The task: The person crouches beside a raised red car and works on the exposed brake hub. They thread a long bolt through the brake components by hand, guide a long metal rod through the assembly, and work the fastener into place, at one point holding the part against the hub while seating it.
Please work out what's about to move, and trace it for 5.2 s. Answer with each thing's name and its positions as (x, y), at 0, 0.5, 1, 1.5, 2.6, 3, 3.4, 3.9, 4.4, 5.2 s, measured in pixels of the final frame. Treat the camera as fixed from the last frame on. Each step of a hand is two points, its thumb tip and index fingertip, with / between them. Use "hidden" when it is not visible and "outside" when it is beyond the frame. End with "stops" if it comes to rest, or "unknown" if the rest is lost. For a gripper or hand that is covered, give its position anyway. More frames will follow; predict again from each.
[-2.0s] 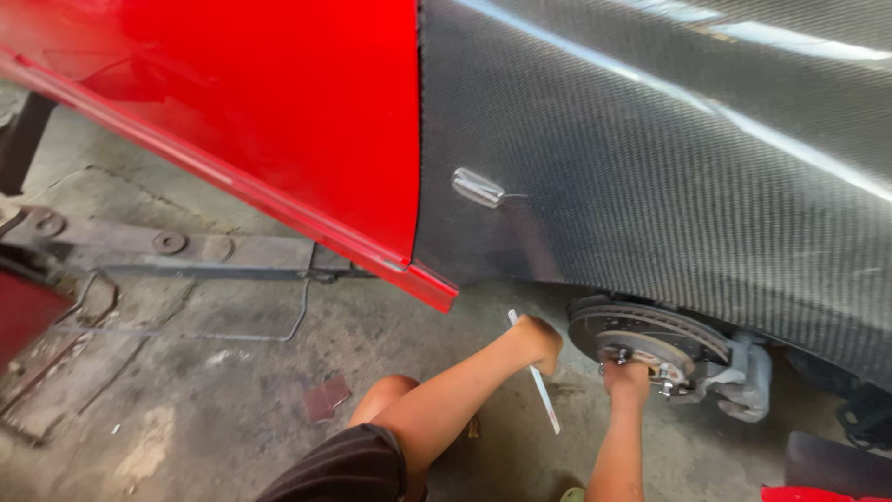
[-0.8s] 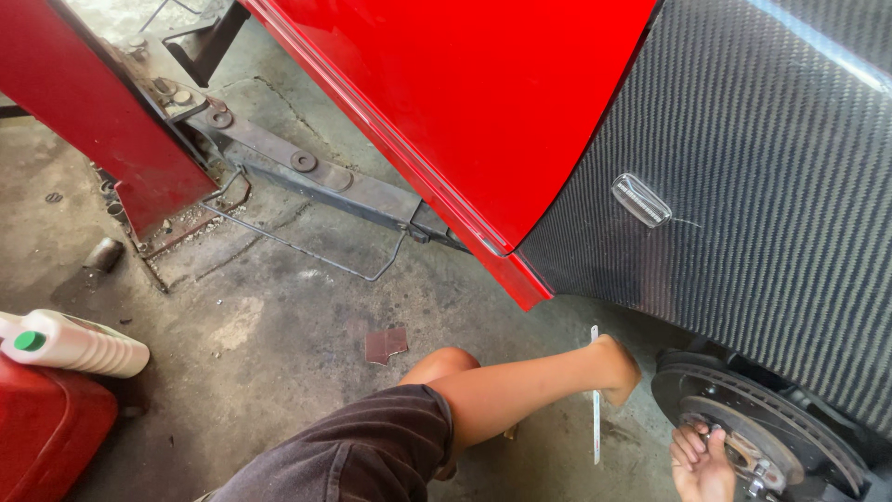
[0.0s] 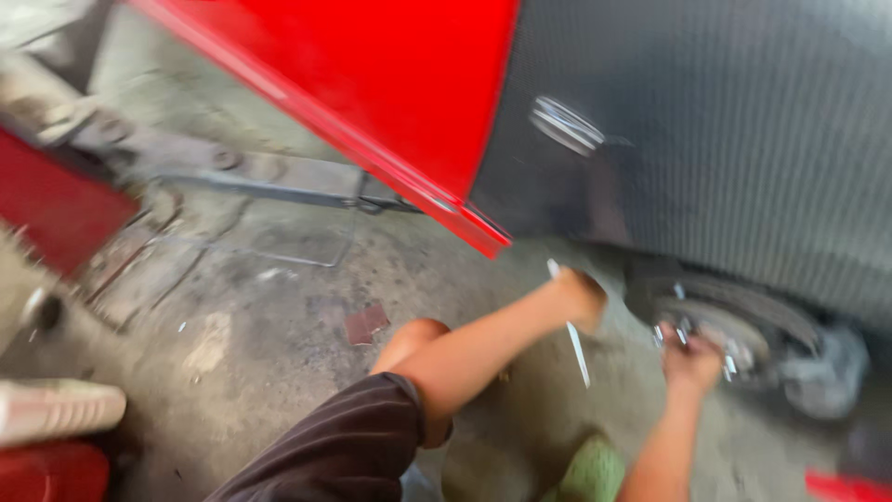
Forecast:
hacksaw blade: (570, 325) (551, 332) (552, 337) (553, 345) stops
chrome lug nut: (683, 336) (677, 352) (647, 371) outside outside outside outside outside outside outside
left hand: (587, 325)/(590, 315) (552, 331)/(551, 323) (553, 337)/(553, 329) (553, 342)/(551, 332) stops
right hand: (686, 317)/(693, 330) (695, 342)/(662, 333) (653, 363)/(640, 351) outside outside outside outside outside outside outside

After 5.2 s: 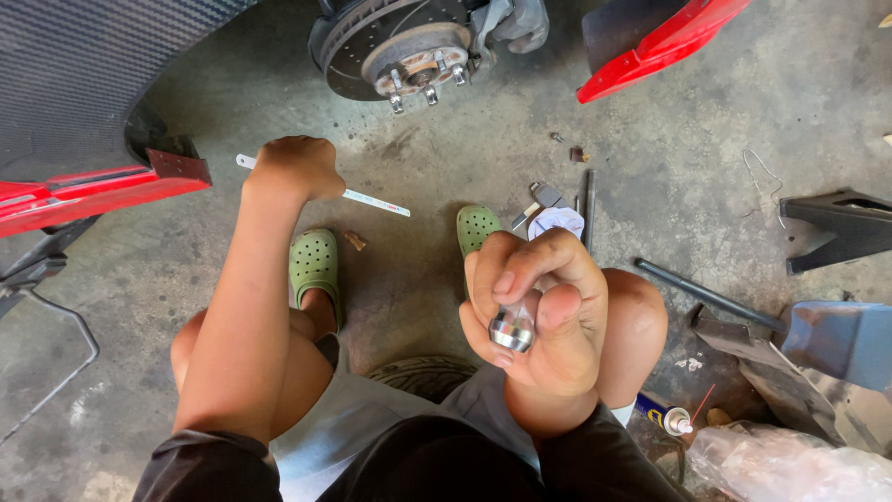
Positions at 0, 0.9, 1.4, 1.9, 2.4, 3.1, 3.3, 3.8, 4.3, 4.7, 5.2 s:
hacksaw blade: (323, 187) (308, 187) (318, 186) (338, 179) (378, 191) (382, 220) (366, 189) (365, 149) (370, 133) (341, 121) (342, 127)
chrome lug nut: (513, 326) hidden hidden hidden hidden (503, 217) stops
left hand: (319, 187)/(313, 179) (310, 186)/(297, 176) (314, 180)/(308, 173) (336, 183)/(326, 177) (350, 199)/(344, 196) (371, 216)/(371, 211) (361, 188)/(361, 181) (321, 139)/(317, 131) (323, 122)/(326, 115) (318, 111)/(317, 107) (333, 119)/(321, 118)
right hand: (581, 305)/(511, 294) (493, 191)/(505, 191) (491, 182)/(501, 188) (454, 169)/(465, 167) (472, 195)/(462, 172) (446, 218)/(450, 218) (441, 199)/(440, 191) (448, 170)/(445, 152) (450, 160)/(450, 143) (448, 141)/(451, 127) (454, 141)/(456, 128)

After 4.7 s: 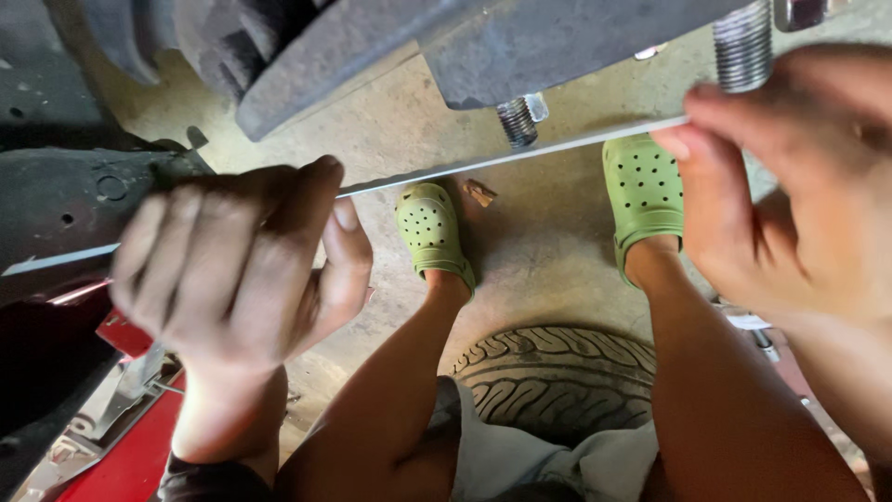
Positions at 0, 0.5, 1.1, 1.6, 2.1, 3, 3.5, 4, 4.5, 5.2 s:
hacksaw blade: (383, 183) (390, 188) (400, 194) (403, 194) (414, 193) (467, 168) (445, 175) (466, 169) (472, 172) (451, 178)
left hand: (321, 182)/(318, 164) (357, 204)/(332, 202) (392, 216)/(349, 205) (381, 207)/(340, 198) (390, 208)/(344, 208) (417, 191)/(373, 193) (400, 184)/(386, 185) (433, 182)/(386, 180) (415, 170)/(395, 186) (414, 190)/(377, 194)
right hand: (687, 131)/(710, 98) (707, 113)/(728, 77) (735, 113)/(738, 79) (763, 113)/(759, 77) (774, 111)/(757, 77) (804, 82)/(772, 58) (812, 86)/(787, 62) (824, 61)/(805, 39) (826, 49)/(816, 28) (813, 87)/(812, 65)

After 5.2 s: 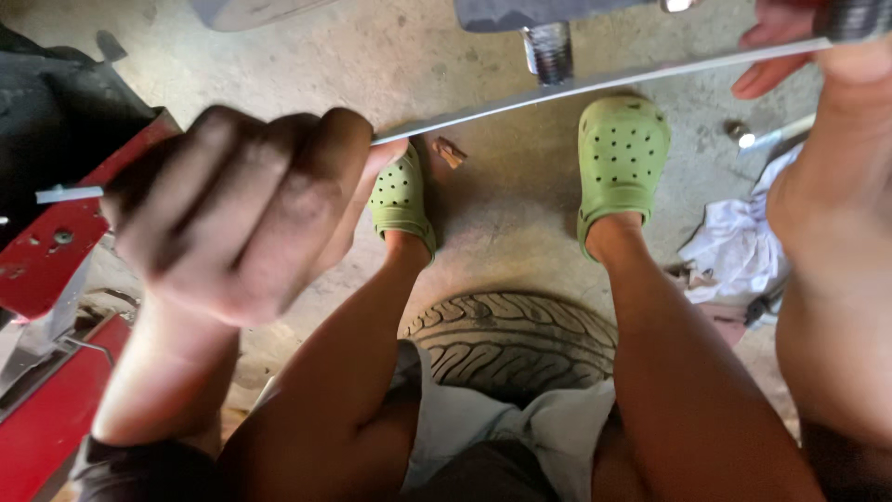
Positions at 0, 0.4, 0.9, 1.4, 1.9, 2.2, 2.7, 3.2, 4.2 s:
hacksaw blade: (432, 127) (418, 149) (367, 136) (390, 110) (386, 114) (399, 109) (400, 113) (392, 117) (406, 113)
left hand: (393, 136)/(349, 137) (359, 166)/(345, 143) (350, 174)/(344, 118) (400, 148)/(428, 97) (427, 138)/(469, 83) (436, 136)/(485, 82) (433, 140)/(492, 78) (411, 142)/(474, 75) (435, 134)/(494, 68)
right hand: (808, 66)/(809, 43) (777, 152)/(789, 115) (658, 108)/(621, 81) (641, 117)/(605, 92) (656, 104)/(619, 71) (660, 107)/(624, 75) (682, 103)/(644, 63) (683, 104)/(648, 67) (694, 95)/(655, 49)

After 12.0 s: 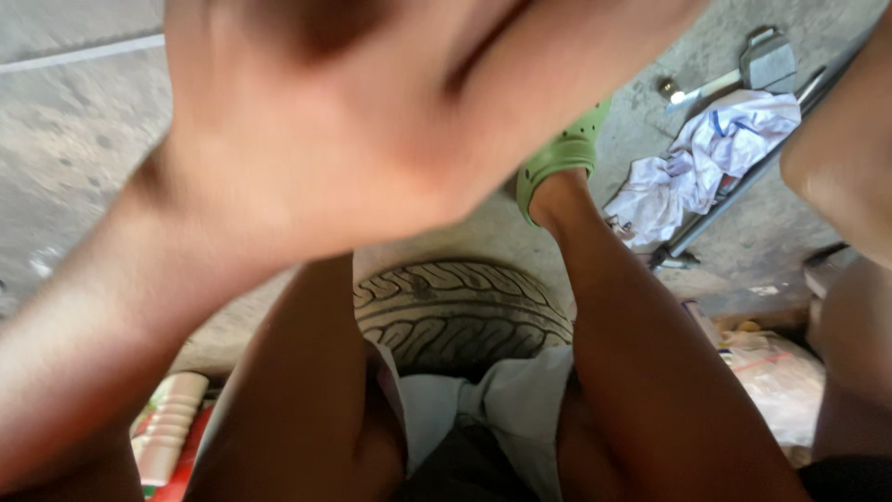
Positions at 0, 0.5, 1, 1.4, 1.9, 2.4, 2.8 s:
hacksaw blade: (376, 11) (408, 9) (420, 8) outside outside outside outside
left hand: (500, 56)/outside (516, 34)/outside outside outside outside outside outside
right hand: (482, 107)/(429, 73) (761, 74)/(730, 23) (723, 28)/outside outside outside outside outside

